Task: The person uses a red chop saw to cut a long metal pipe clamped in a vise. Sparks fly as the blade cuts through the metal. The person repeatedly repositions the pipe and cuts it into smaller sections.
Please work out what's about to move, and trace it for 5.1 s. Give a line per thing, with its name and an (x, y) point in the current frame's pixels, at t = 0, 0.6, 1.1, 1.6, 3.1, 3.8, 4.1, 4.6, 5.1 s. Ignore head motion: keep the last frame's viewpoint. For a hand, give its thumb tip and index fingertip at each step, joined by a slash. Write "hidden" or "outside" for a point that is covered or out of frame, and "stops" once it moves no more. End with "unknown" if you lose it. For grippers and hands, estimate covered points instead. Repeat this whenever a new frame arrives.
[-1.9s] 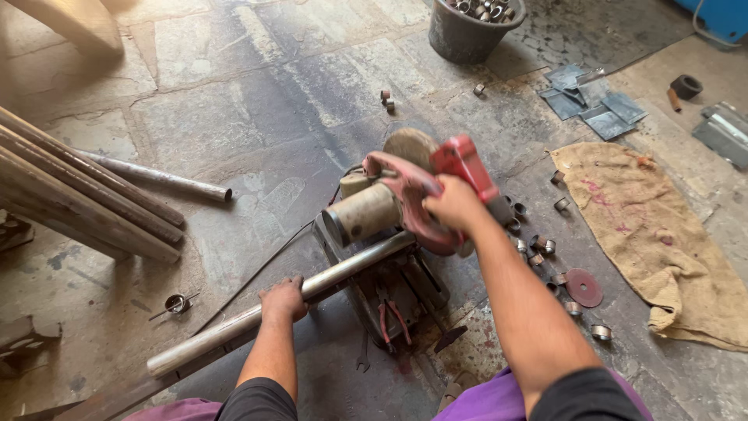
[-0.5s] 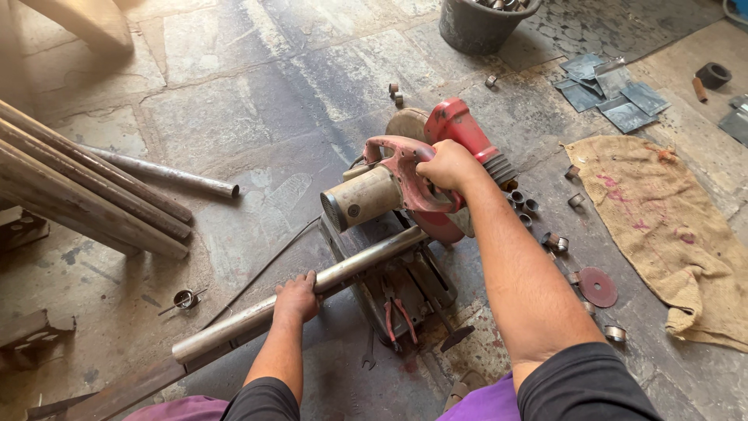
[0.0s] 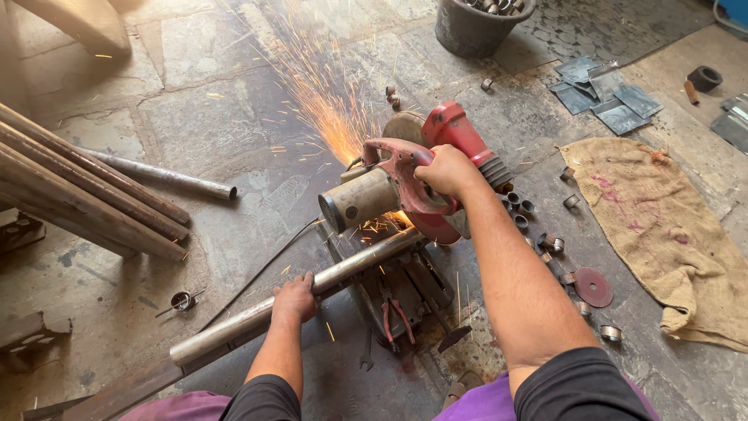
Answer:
red chop saw: (409, 187) (409, 188) (410, 189) (410, 190) (410, 197) (409, 200) (409, 201) (411, 204) (411, 206)
right hand: (419, 175)/(423, 176) (420, 177)/(423, 175) (421, 179)/(423, 175) (422, 182)/(423, 179) (426, 198)/(431, 190) (426, 205)/(431, 191) (426, 209)/(432, 193) (428, 213)/(433, 198) (429, 218)/(436, 201)

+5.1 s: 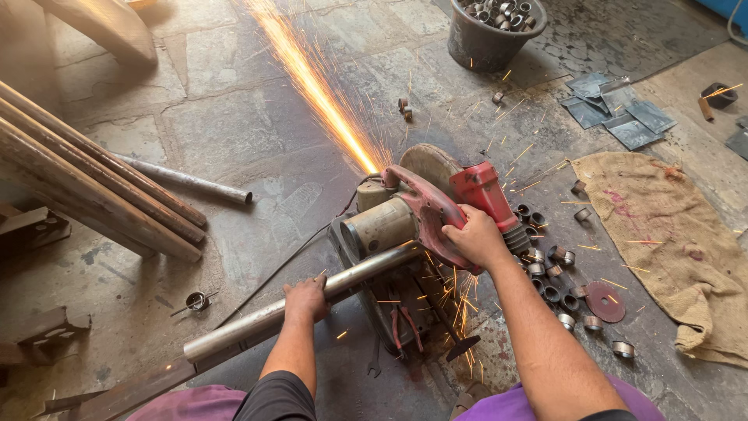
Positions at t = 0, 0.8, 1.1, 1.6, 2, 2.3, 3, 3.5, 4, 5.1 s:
long silver metal pipe: (305, 298) (304, 299) (309, 297) (313, 294) (310, 287) (327, 285) (326, 290) (327, 292) (324, 293) (319, 294)
red chop saw: (427, 216) (429, 219) (428, 205) (424, 182) (423, 181) (423, 181) (423, 183) (425, 183) (423, 188) (426, 196)
left hand: (327, 306)/(323, 281) (326, 312)/(324, 281) (328, 306)/(323, 278) (321, 302)/(315, 279) (321, 297)/(322, 276) (333, 296)/(341, 274) (337, 301)/(336, 271) (336, 300)/(323, 285) stops
right hand: (445, 228)/(451, 212) (448, 236)/(457, 216) (446, 210)/(446, 200) (431, 163)/(437, 161) (429, 163)/(436, 157) (429, 164)/(435, 156) (431, 165)/(436, 159) (435, 166)/(438, 166) (433, 170)/(436, 170) (438, 192)/(440, 179)

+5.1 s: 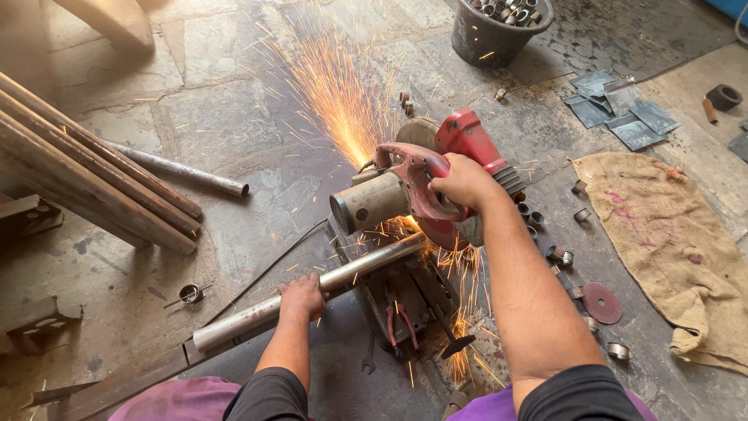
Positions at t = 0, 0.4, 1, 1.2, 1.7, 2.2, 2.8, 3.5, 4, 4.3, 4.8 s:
red chop saw: (421, 192) (421, 193) (421, 195) (422, 196) (421, 198) (420, 200) (420, 203) (420, 205) stops
right hand: (433, 187)/(436, 175) (435, 190)/(436, 178) (435, 194)/(436, 180) (436, 195)/(438, 180) (438, 198)/(438, 183) (438, 202)/(438, 185) (437, 210)/(438, 188) (438, 216)/(441, 191) (439, 222)/(441, 198) (439, 225)/(442, 200) (442, 230)/(445, 204)

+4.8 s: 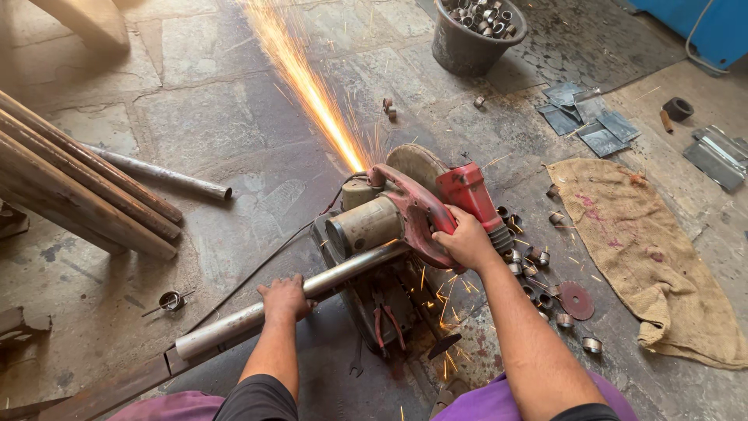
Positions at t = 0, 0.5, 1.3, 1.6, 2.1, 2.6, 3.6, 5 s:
long silver metal pipe: (293, 297) (294, 297) (304, 294) (307, 293) (305, 286) (320, 292) (318, 292) (313, 291)
red chop saw: (413, 215) (415, 215) (416, 197) (412, 183) (412, 181) (411, 181) (412, 185) (416, 197)
left hand: (315, 306)/(298, 282) (315, 308)/(300, 281) (302, 305)/(301, 281) (302, 307)/(299, 287) (301, 301)/(305, 279) (314, 305)/(317, 282) stops
right hand: (434, 236)/(436, 210) (437, 239)/(439, 214) (431, 189)/(428, 182) (424, 166)/(423, 165) (422, 165)/(422, 162) (419, 165)/(418, 161) (426, 171)/(424, 168) (430, 193)/(428, 187)

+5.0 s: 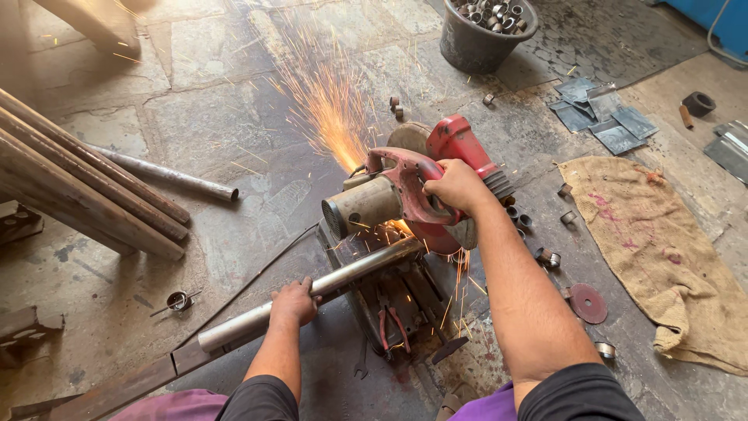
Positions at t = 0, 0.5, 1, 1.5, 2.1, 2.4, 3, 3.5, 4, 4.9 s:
red chop saw: (413, 194) (413, 194) (414, 196) (414, 198) (414, 202) (414, 205) (414, 207) (412, 210) stops
right hand: (427, 190)/(426, 184) (427, 191)/(425, 183) (427, 193)/(426, 186) (428, 196)/(426, 186) (430, 203)/(431, 195) (430, 206)/(428, 195) (431, 214)/(429, 198) (431, 221)/(431, 202) (431, 227)/(432, 206) (433, 234)/(434, 212)

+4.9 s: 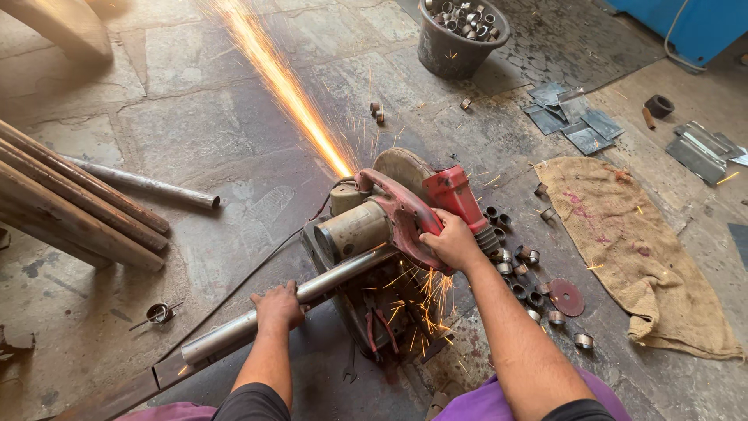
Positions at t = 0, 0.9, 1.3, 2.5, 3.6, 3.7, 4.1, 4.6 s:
long silver metal pipe: (292, 302) (291, 297) (300, 294) (309, 289) stops
red chop saw: (401, 219) (400, 215) (395, 180) (395, 184) (399, 197) stops
right hand: (422, 237)/(422, 216) (422, 228)/(420, 213) (402, 158)/(403, 158) (405, 170)/(406, 172) (412, 191)/(411, 185) stops

